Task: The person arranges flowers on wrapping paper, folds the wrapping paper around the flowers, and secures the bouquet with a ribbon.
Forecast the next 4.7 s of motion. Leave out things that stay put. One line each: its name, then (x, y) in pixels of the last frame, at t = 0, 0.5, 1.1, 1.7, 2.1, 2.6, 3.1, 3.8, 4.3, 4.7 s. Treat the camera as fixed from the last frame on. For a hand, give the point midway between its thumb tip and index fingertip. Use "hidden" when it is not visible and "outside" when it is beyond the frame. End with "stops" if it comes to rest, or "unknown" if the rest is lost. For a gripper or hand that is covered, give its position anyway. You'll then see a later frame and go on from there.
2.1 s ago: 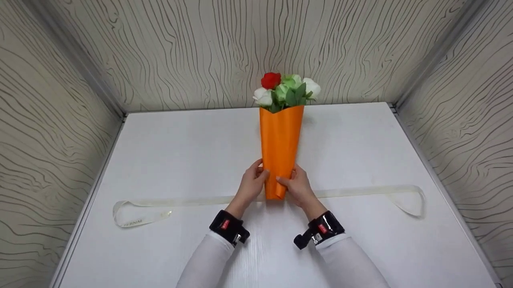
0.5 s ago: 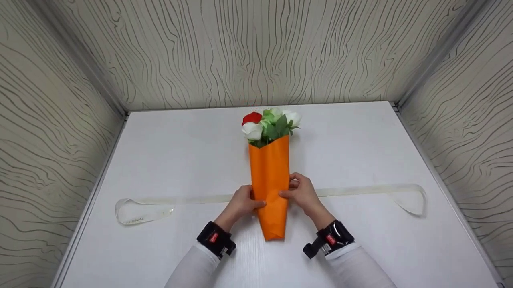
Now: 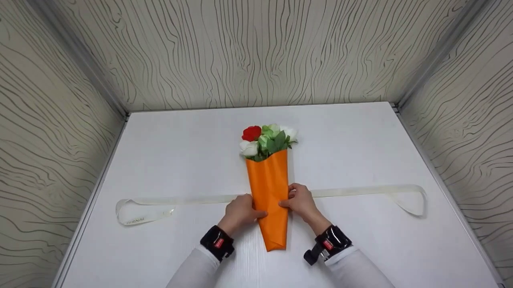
flower bouquet wrapped in orange paper: (269, 181) (269, 181) (268, 175) (267, 169) stops
long cream ribbon: (271, 196) (271, 196) (270, 187) stops
left hand: (267, 217) (273, 211) (273, 205) (271, 198) (271, 198) (272, 197) (270, 196) (265, 192) (208, 194) (182, 201)
right hand: (288, 204) (287, 202) (286, 199) (284, 194) (284, 195) (289, 196) (288, 197) (293, 191) (349, 186) (375, 193)

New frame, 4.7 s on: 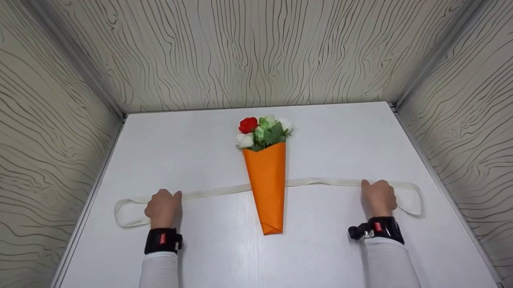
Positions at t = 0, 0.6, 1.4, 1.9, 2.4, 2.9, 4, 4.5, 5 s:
long cream ribbon: (269, 185) (268, 186) (268, 186) (268, 185) (268, 185) (268, 185) (287, 180) (288, 178) (275, 154)
left hand: (181, 204) (177, 204) (175, 190) (179, 186) (174, 180) (167, 177) unknown
right hand: (375, 193) (372, 192) (369, 174) (378, 167) (382, 163) (385, 161) (356, 129) (312, 130) (278, 141)

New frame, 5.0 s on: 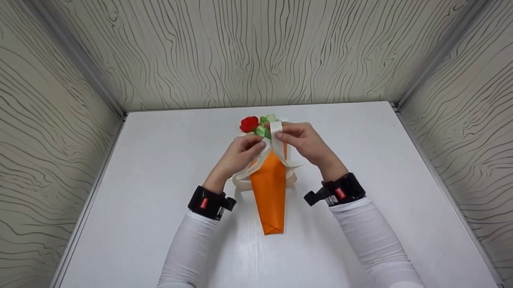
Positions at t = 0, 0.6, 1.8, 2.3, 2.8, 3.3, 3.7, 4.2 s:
long cream ribbon: (277, 154) (274, 158) (271, 154) (271, 155) (270, 153) (268, 147) (270, 152) (268, 170)
left hand: (272, 151) (273, 157) (260, 159) (274, 174) (261, 165) (239, 156) (215, 157) (189, 172)
right hand: (279, 141) (275, 152) (280, 149) (278, 149) (285, 157) (305, 153) (328, 145) (350, 163)

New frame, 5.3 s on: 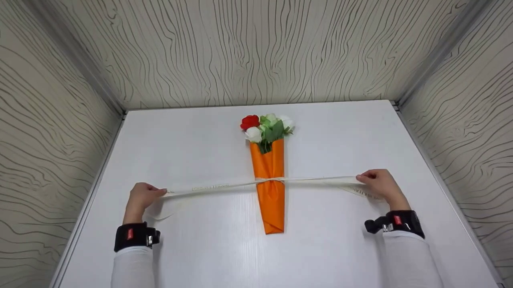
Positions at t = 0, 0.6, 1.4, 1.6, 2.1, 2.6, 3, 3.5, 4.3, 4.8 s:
left hand: (169, 198) (160, 198) (156, 202) (157, 198) (166, 181) (216, 179) (243, 191) (239, 198) (266, 181) (268, 171)
right hand: (364, 184) (379, 167) (389, 168) (387, 174) (375, 177) (319, 177) (308, 182) (313, 180) (313, 180) (318, 178)

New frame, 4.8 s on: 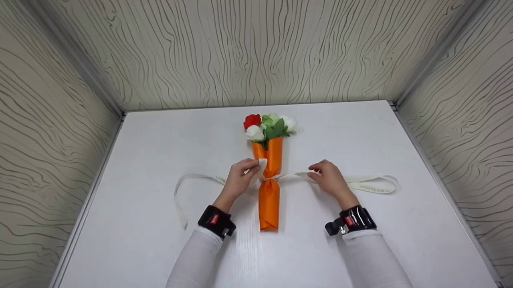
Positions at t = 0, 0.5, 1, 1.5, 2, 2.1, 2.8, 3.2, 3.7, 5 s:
left hand: (267, 172) (267, 175) (273, 183) (271, 180) (272, 180) (272, 181) (273, 183) (274, 182) (275, 179) (250, 175)
right hand: (317, 178) (363, 189) (358, 184) (363, 179) (356, 158) (352, 151) (277, 147) (261, 154) (275, 169) (284, 170)

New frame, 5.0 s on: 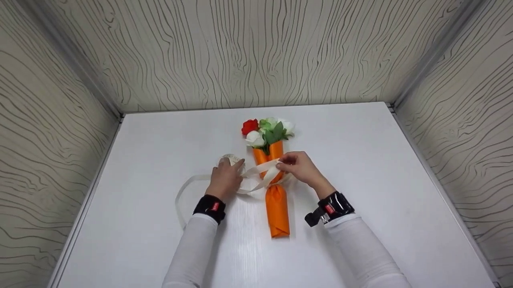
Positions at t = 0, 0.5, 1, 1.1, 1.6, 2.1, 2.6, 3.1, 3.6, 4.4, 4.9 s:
left hand: (249, 177) (243, 180) (238, 178) (240, 183) (265, 203) (293, 208) (298, 212) (272, 188) (277, 174) (265, 173) (262, 173)
right hand: (283, 171) (284, 169) (284, 164) (285, 164) (285, 163) (284, 164) (285, 166) (281, 166) (276, 168) (294, 216) (319, 198)

